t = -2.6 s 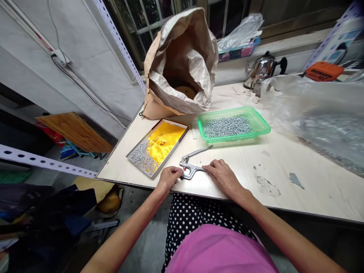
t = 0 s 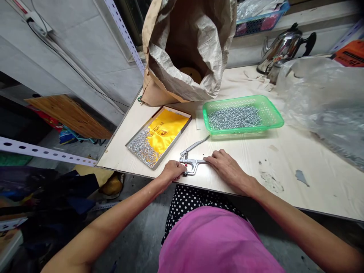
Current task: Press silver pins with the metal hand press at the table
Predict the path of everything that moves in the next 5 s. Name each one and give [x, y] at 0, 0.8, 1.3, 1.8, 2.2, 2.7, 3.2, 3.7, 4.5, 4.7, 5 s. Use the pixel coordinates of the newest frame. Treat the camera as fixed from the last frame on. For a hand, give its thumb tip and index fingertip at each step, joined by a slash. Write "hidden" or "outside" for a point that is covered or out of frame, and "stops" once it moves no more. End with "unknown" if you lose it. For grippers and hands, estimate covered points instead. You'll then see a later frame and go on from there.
metal hand press: [192, 161] [191, 161] [190, 161] [191, 162] [200, 158] [201, 158] [185, 164] [192, 157] stops
left hand: [186, 169]/[184, 172] [185, 170]/[183, 175] [185, 169]/[183, 174] [190, 167]/[186, 160] [199, 165]/[200, 148] [201, 161]/[199, 156] [222, 181]/[212, 160] [217, 180]/[214, 165] [145, 138]/[147, 141] [146, 141]/[147, 145] [151, 136]/[151, 140]
right hand: [210, 162]/[205, 161] [199, 166]/[193, 144] [200, 165]/[194, 146] [200, 165]/[196, 150] [208, 168]/[201, 148] [206, 158]/[205, 155] [199, 153]/[191, 153] [179, 173]/[179, 176] [206, 159]/[201, 156] [203, 164]/[198, 164] [201, 162]/[198, 160]

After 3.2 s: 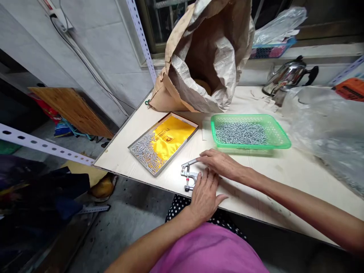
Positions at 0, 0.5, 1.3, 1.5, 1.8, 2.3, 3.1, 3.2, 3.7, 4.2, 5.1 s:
metal hand press: [191, 174] [197, 167] [198, 173] [197, 171] [197, 170] [199, 170] [201, 169] [201, 169] [200, 172] [200, 173] [199, 175]
left hand: [228, 197]/[219, 174] [223, 196]/[219, 178] [150, 143]/[152, 145] [151, 145]/[152, 150] [158, 141]/[157, 146] [192, 172]/[191, 176] [197, 174]/[191, 179] [197, 174]/[191, 179] [196, 178]/[193, 183] [194, 181]/[194, 184] [193, 184]/[194, 188]
right hand: [206, 164]/[197, 163] [183, 183]/[183, 187] [215, 172]/[209, 168] [210, 177]/[204, 176] [208, 175]/[204, 172] [214, 173]/[213, 174] [216, 173]/[214, 175] [216, 173]/[214, 175] [216, 174]/[214, 175] [215, 175]/[213, 176] [210, 181]/[206, 159]

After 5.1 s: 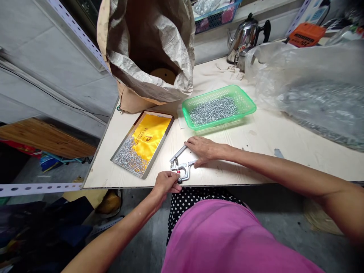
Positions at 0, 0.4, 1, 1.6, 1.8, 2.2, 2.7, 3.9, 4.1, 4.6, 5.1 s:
metal hand press: [183, 164] [184, 164] [192, 159] [193, 158] [180, 156] [176, 161] [177, 158] [180, 161] [179, 160] [183, 161] [183, 161]
left hand: [179, 174]/[180, 177] [180, 174]/[178, 179] [194, 166]/[191, 151] [194, 160]/[191, 154] [199, 168]/[197, 154] [208, 176]/[202, 159] [210, 180]/[204, 164] [130, 144]/[133, 145] [137, 144]/[139, 145] [176, 166]/[174, 169] [179, 168]/[176, 173]
right hand: [194, 166]/[186, 147] [195, 165]/[192, 152] [199, 163]/[195, 152] [198, 157]/[198, 154] [195, 152]/[194, 146] [185, 142]/[185, 143] [166, 172]/[167, 175] [191, 163]/[187, 160] [193, 162]/[188, 160] [199, 162]/[193, 160] [198, 161]/[195, 161]

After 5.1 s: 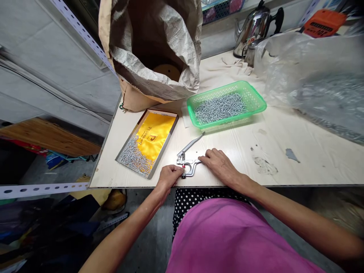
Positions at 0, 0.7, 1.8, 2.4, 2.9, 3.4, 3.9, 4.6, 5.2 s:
metal hand press: [189, 162] [190, 166] [190, 166] [200, 165] [194, 169] [184, 164] [180, 165] [176, 170] [181, 168]
left hand: [185, 168]/[182, 173] [188, 177]/[183, 182] [190, 177]/[184, 184] [202, 173]/[195, 156] [205, 169]/[200, 165] [195, 168]/[194, 161] [206, 174]/[208, 171] [206, 175]/[208, 170] [150, 164]/[153, 166]
right hand: [205, 162]/[201, 161] [201, 163]/[201, 162] [204, 169]/[197, 148] [205, 168]/[201, 157] unknown

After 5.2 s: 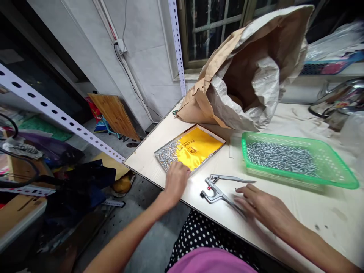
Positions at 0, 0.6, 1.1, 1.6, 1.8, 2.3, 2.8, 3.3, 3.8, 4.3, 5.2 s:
metal hand press: [218, 192] [218, 192] [218, 192] [219, 189] [221, 191] [225, 193] [223, 195] [224, 195] [225, 200] [219, 197] [232, 204]
left hand: [191, 171]/[190, 175] [182, 170]/[183, 171] [182, 171]/[183, 173] [208, 188]/[208, 189] [204, 189]/[205, 189] [213, 193]/[210, 194] [218, 200]/[212, 201] [216, 203]/[212, 204] [220, 211]/[211, 209] [218, 210]/[211, 209] [240, 217]/[234, 195]
right hand: [239, 196]/[237, 196] [248, 193]/[239, 177] [221, 177]/[210, 168] [233, 204]/[233, 206] [237, 204]/[237, 206] [245, 207]/[241, 209] [244, 207]/[240, 207] [245, 207]/[240, 207] [242, 213]/[240, 202] [240, 211]/[236, 180] [239, 212]/[234, 192]

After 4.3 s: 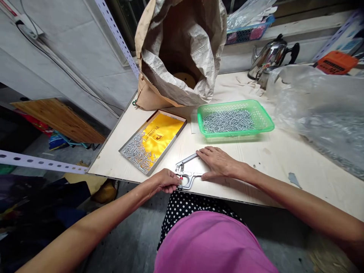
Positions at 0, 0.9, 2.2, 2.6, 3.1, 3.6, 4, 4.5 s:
metal hand press: [188, 173] [199, 174] [186, 167] [185, 169] [185, 168] [188, 165] [189, 170] [193, 169]
left hand: [187, 184]/[180, 186] [205, 182]/[199, 167] [206, 179]/[203, 164] [220, 190]/[211, 168] [220, 193]/[211, 172] [224, 193]/[216, 173] [224, 194]/[218, 181] [157, 156]/[153, 156]
right hand: [205, 178]/[199, 154] [204, 179]/[198, 164] [206, 166]/[197, 152] [197, 158]/[190, 157] [185, 157]/[184, 156] [181, 172]/[179, 176] [181, 167]/[179, 170] [212, 148]/[208, 144]

